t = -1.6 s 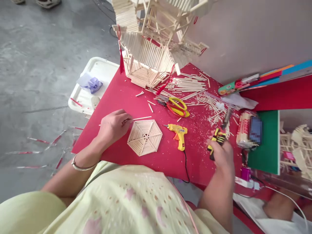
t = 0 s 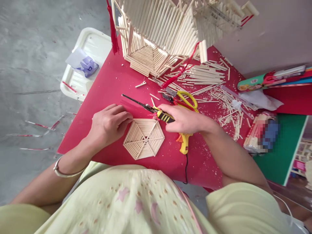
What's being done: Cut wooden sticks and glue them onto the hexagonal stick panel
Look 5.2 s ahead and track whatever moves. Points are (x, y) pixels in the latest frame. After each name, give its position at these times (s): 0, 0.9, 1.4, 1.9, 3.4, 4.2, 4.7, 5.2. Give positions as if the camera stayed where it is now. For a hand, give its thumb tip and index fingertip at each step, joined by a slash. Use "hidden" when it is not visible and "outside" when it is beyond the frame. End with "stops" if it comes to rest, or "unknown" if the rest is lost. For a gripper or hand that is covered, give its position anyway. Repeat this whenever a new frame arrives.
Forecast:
black and yellow snips: (155, 111) (160, 116) (157, 114) (159, 115) (169, 155) (171, 152) (173, 163) (178, 190)
long wooden stick: (136, 120) (140, 126) (139, 127) (140, 126) (141, 126) (139, 121) (158, 129) (165, 148)
left hand: (128, 118)/(130, 121) (132, 126)/(135, 125) (130, 126)/(137, 124) (131, 126)/(137, 125) (133, 125)/(138, 125) (130, 121)/(135, 122) (157, 150)/(150, 141) (165, 187)/(156, 168)
right hand: (167, 128)/(160, 120) (171, 132)/(168, 126) (171, 130)/(167, 125) (171, 130)/(166, 126) (174, 175)/(163, 145) (177, 170)/(167, 146) (166, 169)/(171, 145) (166, 178)/(177, 159)

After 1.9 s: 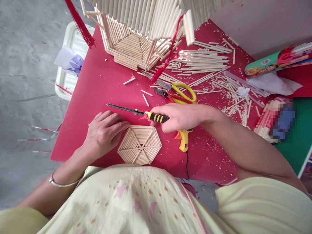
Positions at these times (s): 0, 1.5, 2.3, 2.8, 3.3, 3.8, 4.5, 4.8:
black and yellow snips: (147, 115) (163, 157) (165, 154) (162, 163) (164, 185) (177, 194) (182, 188) (190, 214)
long wooden stick: (134, 126) (135, 126) (132, 120) (148, 135) (155, 161) (170, 172) (166, 162) (144, 135)
left hand: (123, 127)/(130, 125) (125, 126)/(131, 126) (120, 122)/(126, 123) (141, 158)/(136, 146) (149, 203)/(141, 178) (162, 214)/(156, 197) (159, 201)/(156, 180) (149, 152)/(148, 144)
right hand: (164, 130)/(159, 125) (171, 176)/(159, 145) (174, 171)/(163, 145) (161, 171)/(165, 146) (161, 182)/(170, 162) (171, 190)/(181, 169) (176, 191)/(171, 171) (178, 217)/(163, 193)

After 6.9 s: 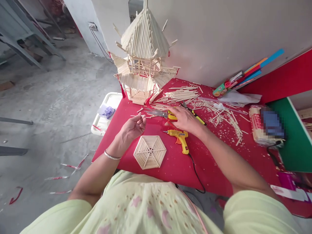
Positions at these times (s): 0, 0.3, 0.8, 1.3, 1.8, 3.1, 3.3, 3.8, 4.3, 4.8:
yellow hot glue gun: (179, 136) (179, 136) (179, 136) (179, 136) (179, 136) (165, 120) (158, 118) (154, 121) (154, 121) (158, 122)
scissors with red and yellow handles: (166, 115) (164, 121) (163, 121) (162, 122) (179, 112) (181, 107) stops
short wooden stick piece: (142, 118) (145, 123) (145, 125) (145, 125) (139, 116) (147, 127) (145, 126) (144, 126) (144, 126) (146, 127)
left hand: (142, 116)/(140, 117) (146, 121)/(143, 118) (146, 124)/(143, 119) (146, 126)/(143, 121) (142, 115)/(140, 118) (148, 129)/(147, 129) (146, 128)/(145, 128) (143, 128)/(142, 129) (143, 127)/(143, 130) (145, 128)/(145, 131)
right hand: (166, 123)/(165, 109) (159, 131)/(162, 113) (157, 131)/(160, 113) (159, 128)/(159, 114) (176, 117)/(176, 107) (175, 130)/(173, 123) (162, 132)/(166, 121) (159, 129)/(161, 125) (160, 130)/(161, 125) (164, 130)/(166, 126)

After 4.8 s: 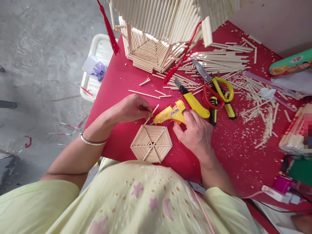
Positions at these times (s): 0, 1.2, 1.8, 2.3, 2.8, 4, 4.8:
yellow hot glue gun: (173, 114) (193, 119) (196, 120) (197, 124) stops
short wooden stick piece: (152, 114) (158, 126) (158, 127) (158, 127) (155, 129) (157, 130) (155, 131)
left hand: (150, 116)/(149, 119) (152, 122)/(155, 126) (152, 122)/(157, 127) (149, 122)/(157, 126) (150, 123)/(150, 127) (159, 125)/(162, 127) (156, 126)/(157, 128)
right hand: (177, 121)/(181, 115) (196, 129)/(200, 122) (194, 130)/(201, 124) (188, 140)/(191, 130) (167, 140)/(166, 132) stops

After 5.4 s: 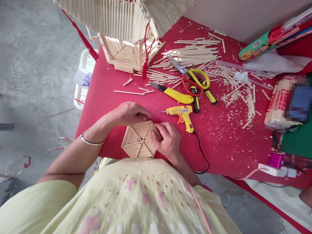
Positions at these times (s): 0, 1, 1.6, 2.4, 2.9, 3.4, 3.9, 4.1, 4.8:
hexagonal stick panel: (140, 140) (139, 140) (140, 141) (140, 142) (140, 142) (140, 142) (141, 139) (142, 136) (143, 133)
long wooden stick: (129, 92) (129, 92) (129, 92) (129, 92) (131, 93) (123, 105) (118, 131) (118, 120) (134, 108)
short wooden stick piece: (141, 123) (140, 123) (140, 124) (138, 125) (138, 125) (138, 125) (144, 121) (155, 124) (157, 121)
left hand: (145, 119)/(150, 120) (144, 121)/(151, 124) (146, 123)/(151, 123) (146, 121)/(150, 119) (126, 94)/(124, 95) (116, 110)/(118, 110) (117, 140)/(114, 141) (117, 130)/(115, 131) (128, 113)/(125, 116)
right hand: (154, 132)/(154, 125) (154, 132)/(154, 127) (155, 132)/(154, 127) (155, 131)/(153, 126) (187, 127)/(186, 119) (167, 131)/(164, 125) (164, 143)/(159, 135) (162, 150)/(158, 144) (186, 123)/(189, 115)

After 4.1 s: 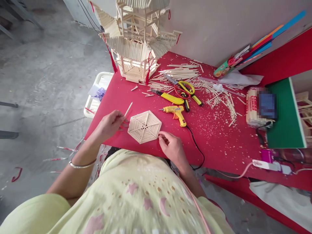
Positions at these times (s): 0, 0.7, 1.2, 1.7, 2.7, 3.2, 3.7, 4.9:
yellow hot glue gun: (175, 111) (176, 111) (172, 102) (174, 111) stops
long wooden stick: (126, 113) (139, 103) (139, 104) (139, 111) (140, 112) (139, 113) (139, 113) (145, 97)
left hand: (126, 119)/(123, 121) (135, 106)/(132, 109) (135, 108)/(134, 110) (134, 110)/(133, 115) (132, 111)/(135, 115) (130, 112)/(134, 116) (130, 113)/(132, 117) (139, 104)/(136, 108)
right hand: (161, 138)/(158, 134) (180, 119)/(181, 113) (168, 110)/(175, 111) (168, 115)/(176, 117) (148, 107)/(147, 110) (149, 109)/(147, 112) (148, 110)/(147, 112) (193, 94)/(192, 90)

